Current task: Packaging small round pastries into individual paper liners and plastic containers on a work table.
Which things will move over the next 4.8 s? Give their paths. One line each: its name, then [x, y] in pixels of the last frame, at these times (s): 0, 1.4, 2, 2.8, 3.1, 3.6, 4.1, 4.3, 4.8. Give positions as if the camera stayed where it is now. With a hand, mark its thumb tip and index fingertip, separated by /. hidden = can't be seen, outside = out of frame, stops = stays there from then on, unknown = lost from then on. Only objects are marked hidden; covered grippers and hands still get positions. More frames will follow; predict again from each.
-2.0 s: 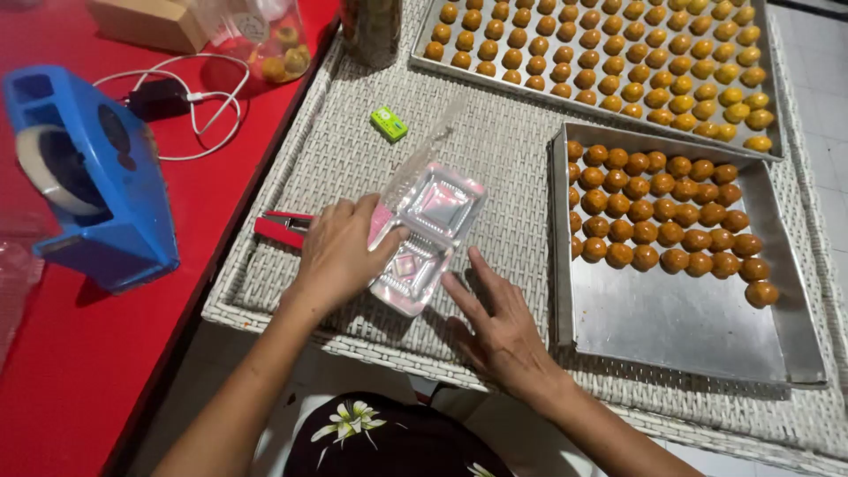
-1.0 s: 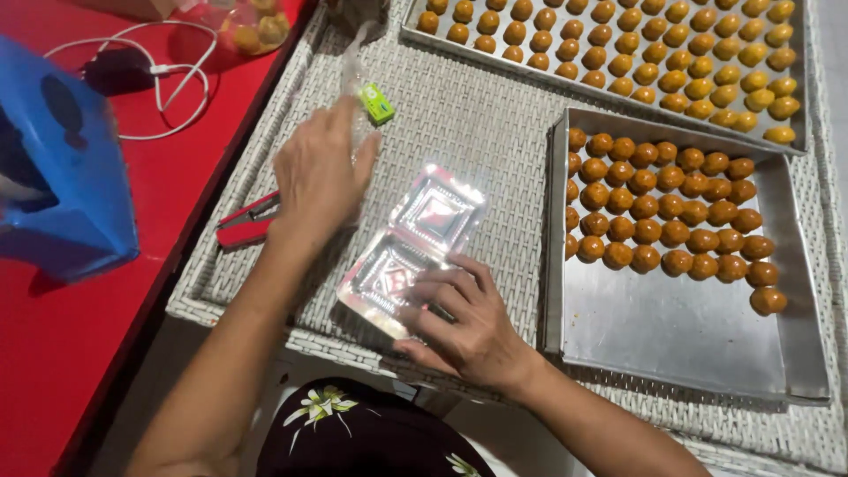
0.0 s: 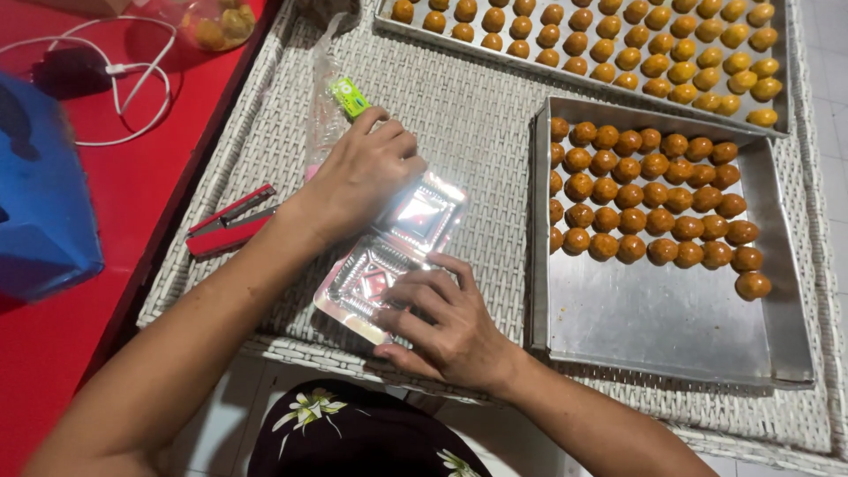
stack of clear plastic containers: [394, 252] [406, 228] [392, 231] [385, 235] [420, 163] [432, 147] stops
single clear plastic clamshell container: hidden [416, 205] [398, 222] [307, 177] [300, 205] [376, 259] [390, 269] stops
stack of pink paper liners in a plastic sleeve: [315, 166] [315, 166] [315, 166] [315, 166] [315, 166] [315, 166] [315, 166] [315, 166] [301, 182]
left hand: [400, 171]/[408, 174] [389, 187]/[387, 173] [382, 215]/[386, 209] [264, 126]/[298, 162] [256, 151]/[292, 191] [330, 199]/[355, 228] [382, 243]/[372, 225] [377, 231]/[347, 203] [321, 185]/[279, 141]
right hand: [369, 345]/[379, 315] [392, 318]/[475, 206] [401, 292]/[452, 201] [373, 330]/[376, 311] [418, 255]/[422, 227] [402, 286]/[426, 229] [416, 281]/[409, 242] [421, 276]/[410, 244] [412, 280]/[413, 241]

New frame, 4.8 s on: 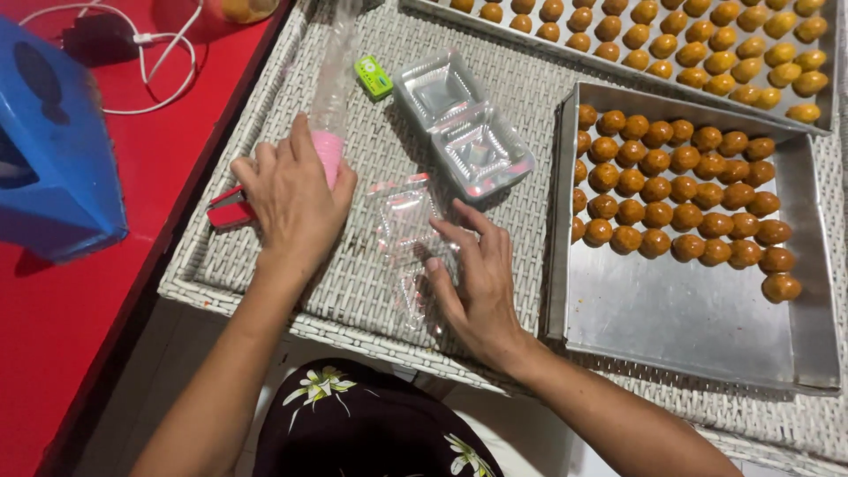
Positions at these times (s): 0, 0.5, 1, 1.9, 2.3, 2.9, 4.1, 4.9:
stack of pink paper liners in a plastic sleeve: [326, 156] [365, 276] [372, 299] [346, 292] [304, 255] [332, 277] [385, 283] [404, 284]
pink paper liner: hidden hidden hidden [465, 266] [456, 247] [442, 294] stops
left hand: [343, 164]/[303, 117] [394, 302]/[375, 250] [405, 308]/[392, 265] [395, 294]/[379, 254] [348, 243]/[329, 214] [348, 248]/[359, 236] [400, 289]/[394, 257] [398, 294]/[389, 261]
right hand: [431, 263]/[434, 223] [428, 285]/[424, 257] [422, 281]/[423, 271] [477, 263]/[478, 247] [465, 240]/[467, 228] [447, 263]/[442, 249] [422, 288]/[428, 271] [426, 284]/[428, 264]

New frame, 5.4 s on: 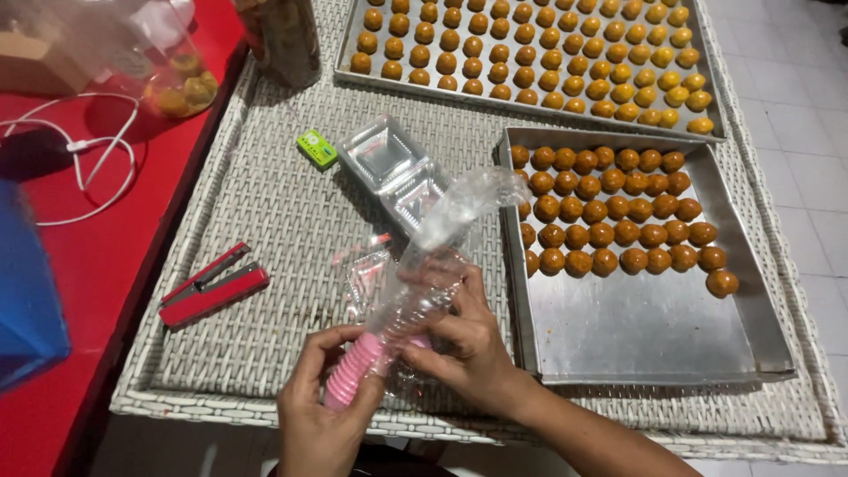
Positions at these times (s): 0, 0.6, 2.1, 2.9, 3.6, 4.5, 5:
right hand: [397, 344]/[394, 317] [399, 350]/[390, 328] [394, 350]/[385, 342] [395, 345]/[380, 336] [393, 354]/[388, 337] [394, 360]/[381, 342] [397, 360]/[388, 335]

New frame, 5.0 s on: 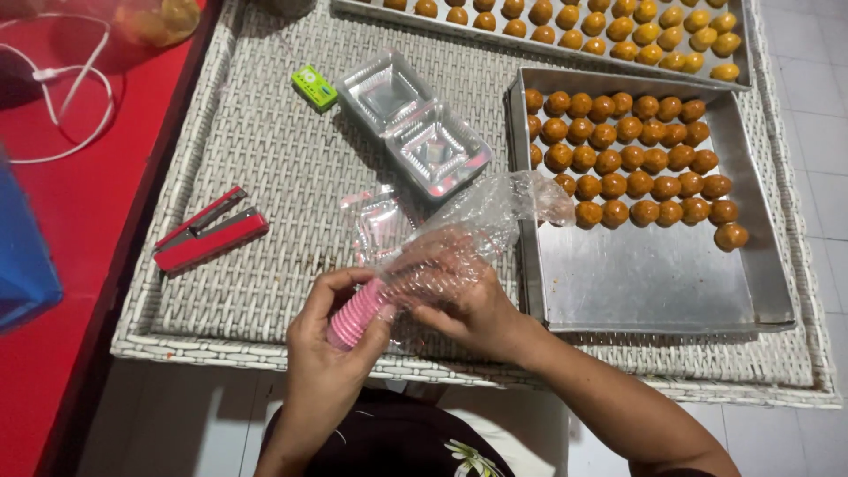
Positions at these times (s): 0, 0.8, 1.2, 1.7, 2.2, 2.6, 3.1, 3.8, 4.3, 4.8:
stack of pink paper liners in a plastic sleeve: [359, 313] [360, 318] [354, 319] [345, 331] [330, 353] [329, 358] [331, 360] [334, 348] [332, 342] [338, 353]
left hand: [392, 311]/[376, 277] [381, 324]/[375, 286] [372, 324]/[367, 284] [359, 335]/[357, 297] [351, 356]/[349, 320] [352, 360]/[351, 324] [357, 361]/[349, 322] [357, 358]/[349, 303] [358, 343]/[348, 295] [343, 331]/[343, 295]
right hand: [404, 306]/[394, 281] [411, 312]/[405, 291] [400, 317]/[385, 303] [392, 329]/[381, 322] [378, 347]/[366, 330] [383, 357]/[368, 334] [378, 352]/[368, 333] [384, 351]/[373, 331] [369, 344]/[367, 326] [355, 332]/[346, 316]

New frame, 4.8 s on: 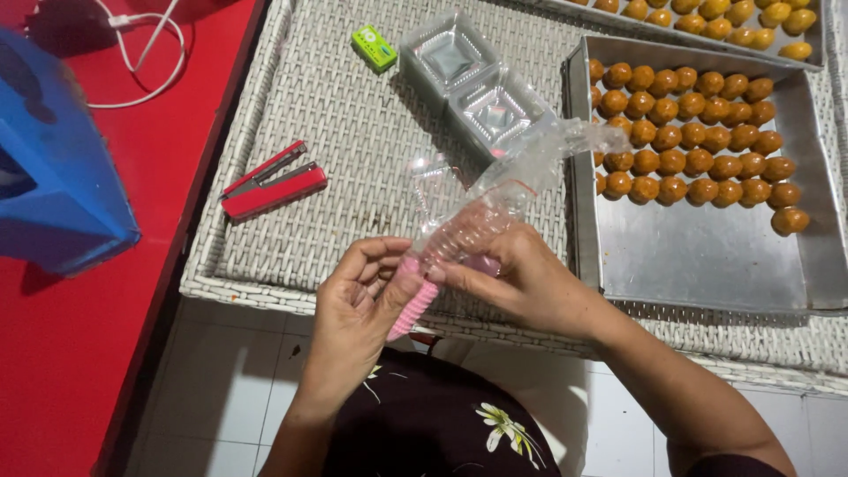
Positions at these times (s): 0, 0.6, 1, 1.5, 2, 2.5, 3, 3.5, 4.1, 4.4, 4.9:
stack of pink paper liners in a plastic sleeve: [412, 298] [403, 305] [403, 303] [407, 302] [404, 288] [405, 277] [403, 277] [396, 272] [393, 276] [394, 276] [391, 269]
left hand: [418, 277]/[413, 246] [395, 278]/[395, 264] [393, 280]/[391, 270] [401, 283]/[399, 266] [424, 278]/[416, 256] [429, 261]/[419, 239] [427, 262]/[419, 240] [426, 265]/[417, 241] [409, 256]/[405, 222] [407, 254]/[406, 221] [382, 237]/[374, 200]
right hand: [433, 277]/[420, 263] [412, 279]/[400, 271] [410, 284]/[400, 277] [415, 282]/[402, 274] [436, 278]/[448, 271] [448, 267]/[445, 265] [444, 266]/[435, 257] [439, 271]/[424, 255] [419, 259]/[418, 248] [421, 259]/[412, 250] [417, 260]/[405, 225]

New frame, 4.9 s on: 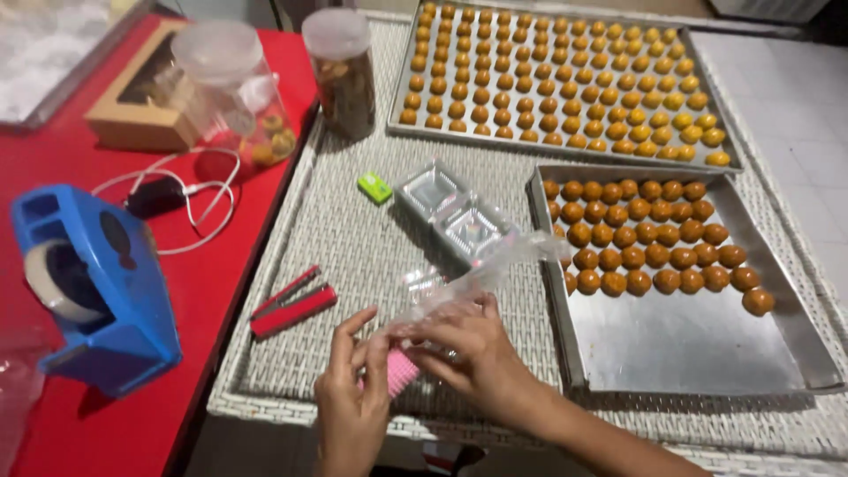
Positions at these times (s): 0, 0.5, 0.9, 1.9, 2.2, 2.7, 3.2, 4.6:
stack of pink paper liners in a plastic sleeve: [395, 371] [395, 374] [397, 369] [349, 273] [371, 280] stops
pink paper liner: hidden hidden hidden [446, 330] [423, 339] [361, 345] [358, 337] [402, 333]
left hand: [380, 342]/[374, 311] [378, 347]/[380, 321] [386, 337]/[387, 311] [374, 279]/[374, 263] [401, 352]/[409, 327] [352, 352]/[366, 337] [350, 346]/[362, 329] [398, 344]/[401, 324]
right hand: [411, 361]/[398, 331] [412, 358]/[406, 346] [416, 349]/[423, 341] [461, 319]/[461, 316] [446, 327]/[452, 319] [569, 291]/[579, 241] [608, 298]/[616, 254] [507, 393]/[499, 345]

